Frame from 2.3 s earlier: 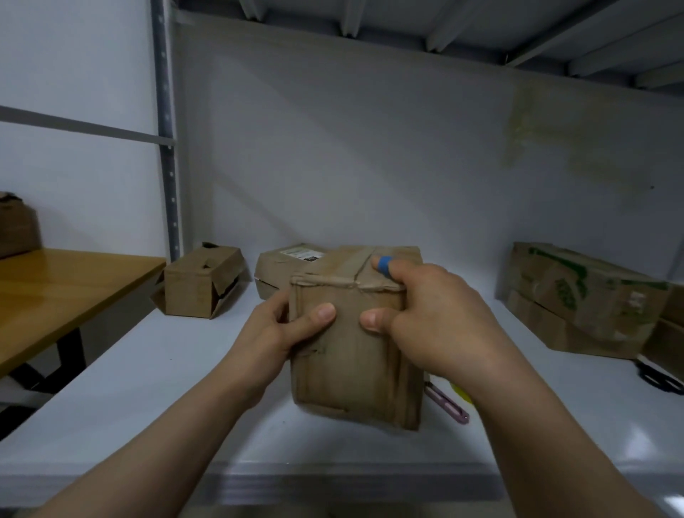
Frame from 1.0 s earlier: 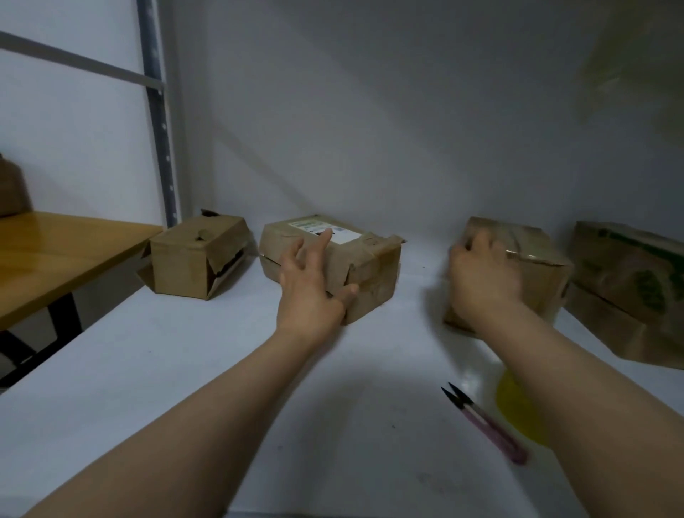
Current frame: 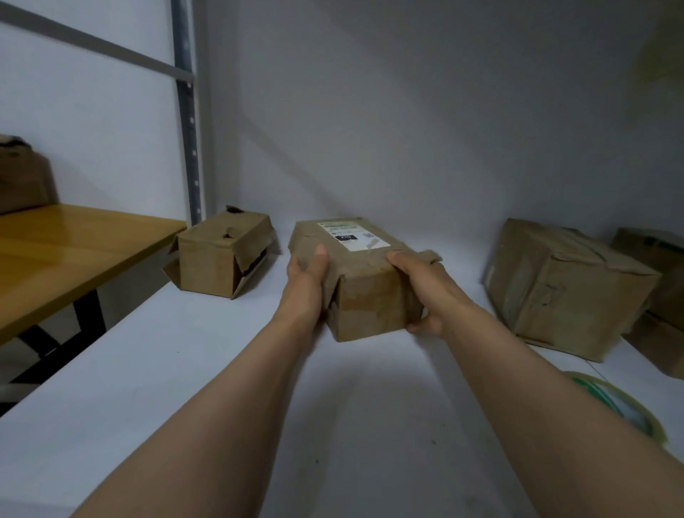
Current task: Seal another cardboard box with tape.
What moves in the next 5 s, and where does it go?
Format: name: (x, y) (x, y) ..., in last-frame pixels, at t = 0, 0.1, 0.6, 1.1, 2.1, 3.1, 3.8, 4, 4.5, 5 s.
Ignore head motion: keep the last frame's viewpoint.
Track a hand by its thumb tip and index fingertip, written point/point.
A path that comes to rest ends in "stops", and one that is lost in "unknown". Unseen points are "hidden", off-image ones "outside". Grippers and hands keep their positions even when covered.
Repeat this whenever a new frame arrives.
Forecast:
torn cardboard box with white label: (358, 278) (366, 290) (404, 330) (427, 305) (392, 323) (406, 311) (412, 327) (414, 330) (421, 321) (450, 329)
left hand: (327, 243)/(312, 247) (331, 242)/(330, 253) (334, 271)/(337, 281) (342, 269)/(364, 253) (348, 280)/(363, 271) (334, 286)/(354, 287) (316, 322)/(339, 322) (317, 321)/(338, 327) (405, 282)/(313, 240) (366, 354)/(327, 241)
right hand: (389, 251)/(406, 260) (390, 257)/(412, 269) (455, 263)/(404, 289) (464, 290)/(452, 316) (433, 301)/(431, 265) (416, 304)/(442, 263) (397, 316)/(445, 259) (395, 310)/(449, 256) (426, 292)/(420, 281) (467, 290)/(461, 305)

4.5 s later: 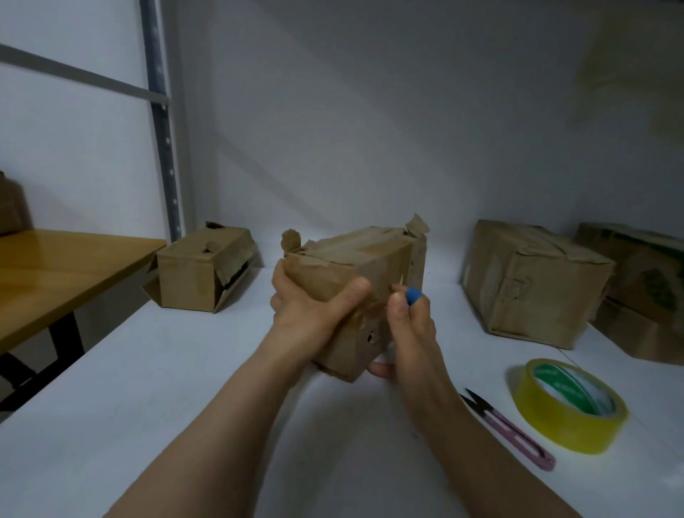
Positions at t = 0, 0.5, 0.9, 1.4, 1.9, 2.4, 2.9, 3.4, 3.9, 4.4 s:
torn cardboard box with white label: (358, 297) (373, 311) (375, 316) (336, 307) (331, 307) (331, 308) (332, 314) (345, 321) (349, 306) (355, 286)
yellow tape roll: (571, 404) (571, 404) (571, 404) (571, 404) (571, 404) (571, 404) (571, 404) (553, 395) (452, 187) (426, 175)
left hand: (374, 281)/(291, 249) (344, 353)/(303, 249) (327, 354)/(314, 250) (357, 283)/(375, 217) (400, 293)/(402, 267) (405, 301)/(408, 266) (420, 298)/(416, 262) (408, 287)/(434, 264) (419, 270)/(435, 268) (417, 266)/(442, 237)
right hand: (398, 290)/(394, 282) (438, 287)/(434, 302) (474, 283)/(470, 277) (425, 283)/(432, 282) (433, 291)/(423, 274) (434, 292)/(422, 284) (481, 312)/(476, 298) (581, 413)/(564, 394) (443, 182)/(455, 178) (420, 171)/(427, 164)

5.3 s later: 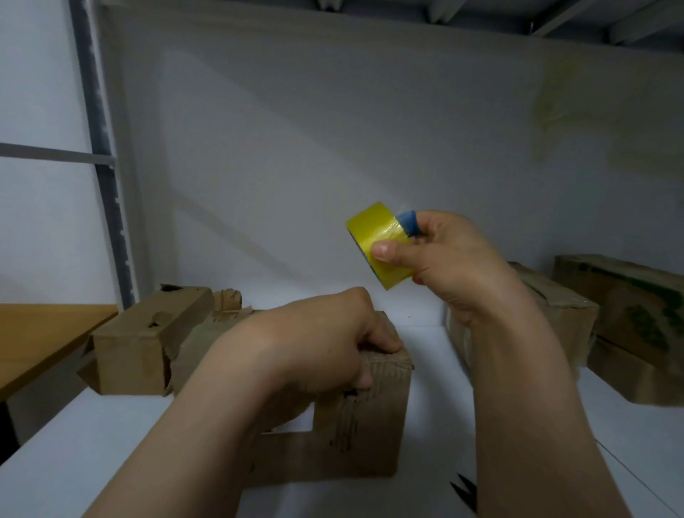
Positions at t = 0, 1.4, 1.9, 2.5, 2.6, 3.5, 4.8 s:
torn cardboard box with white label: (310, 404) (308, 423) stops
yellow tape roll: (381, 245) (364, 260) (527, 367) (422, 491) (421, 496) outside outside
left hand: (372, 378)/(411, 342) (307, 193)/(309, 197) (428, 191)/(430, 199) (373, 307)/(413, 272) (374, 313)/(405, 295) (380, 273)/(378, 249) (374, 311)/(383, 283)
right hand: (371, 244)/(379, 237) (350, 258)/(343, 184) (470, 251)/(470, 262) (428, 375)/(401, 378) (421, 397)/(415, 375) (424, 447)/(446, 446) (395, 423)/(419, 382)

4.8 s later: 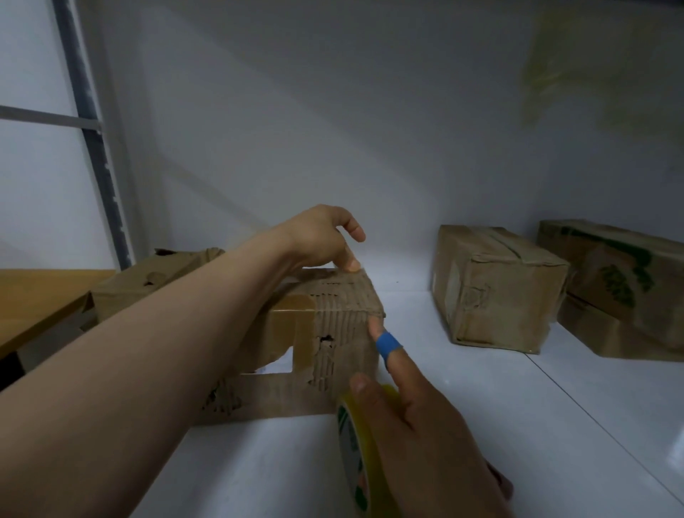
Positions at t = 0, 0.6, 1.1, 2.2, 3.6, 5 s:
torn cardboard box with white label: (294, 344) (289, 346) (293, 347) (261, 335) (270, 323) (270, 323)
yellow tape roll: (370, 454) (362, 454) (358, 445) (354, 414) (335, 420) (333, 418)
pink thread snips: (500, 482) (500, 482) (500, 482) (500, 482) (500, 482) (383, 386)
left hand: (353, 268)/(362, 242) (361, 243)/(354, 264) (363, 244)/(348, 246) (367, 321)/(352, 272) (362, 371)/(365, 375) (356, 372)/(356, 367)
right hand: (358, 355)/(380, 320) (343, 368)/(363, 312) (349, 361)/(367, 310) (354, 305)/(351, 260) (386, 325)/(396, 280) (384, 352)/(384, 375)

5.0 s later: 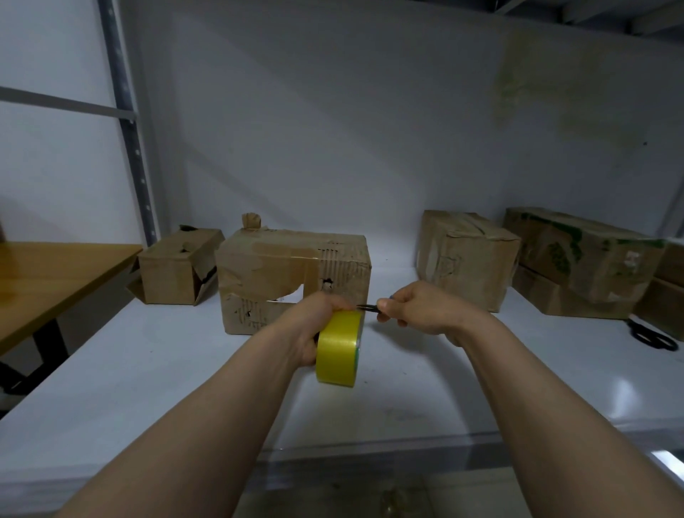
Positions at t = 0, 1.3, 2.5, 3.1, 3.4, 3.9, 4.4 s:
yellow tape roll: (340, 347) (327, 363) (321, 362) (317, 373) (309, 377) (293, 369) (298, 336)
pink thread snips: (379, 309) (381, 292) (361, 299) (356, 306) (350, 318) (372, 318) (417, 354)
left hand: (358, 312)/(357, 310) (356, 328)/(362, 324) (349, 328)/(353, 334) (330, 313)/(345, 328) (321, 320)/(339, 331) (307, 320)/(316, 324) (309, 293)/(312, 289)
right hand: (378, 297)/(378, 315) (345, 302)/(380, 303) (336, 289)/(365, 278) (325, 301)/(362, 290) (323, 316)/(360, 301) (346, 319)/(378, 317) (330, 307)/(343, 332)

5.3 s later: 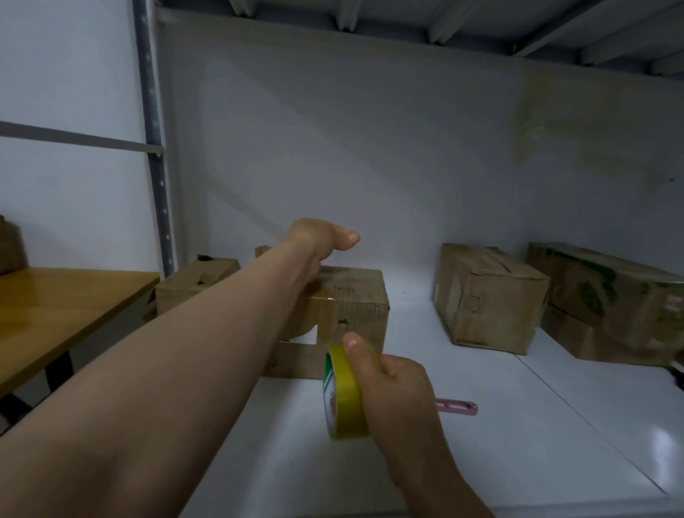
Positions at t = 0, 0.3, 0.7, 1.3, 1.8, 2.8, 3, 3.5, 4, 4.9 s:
torn cardboard box with white label: (318, 320) (318, 320) (324, 320) (319, 320) (309, 322) (305, 322) (304, 322) (299, 318) (302, 321) (308, 315)
yellow tape roll: (346, 392) (342, 382) (342, 384) (339, 384) (336, 380) (344, 385) (337, 389) (339, 393) (335, 390) (337, 383)
left hand: (361, 238)/(353, 236) (355, 242)/(345, 240) (355, 265)/(332, 267) (350, 259)/(339, 268) (368, 320)/(371, 275) (362, 335)/(340, 287) (350, 335)/(344, 290) (336, 335)/(347, 284) (334, 330)/(348, 281) (352, 333)/(350, 278)
right hand: (357, 330)/(352, 378) (356, 322)/(360, 374) (356, 330)/(354, 376) (355, 334)/(361, 374) (336, 352)/(320, 377) (340, 340)/(339, 355) (349, 343)/(352, 372) (353, 350)/(340, 373) (346, 334)/(351, 358) (339, 327)/(330, 349)

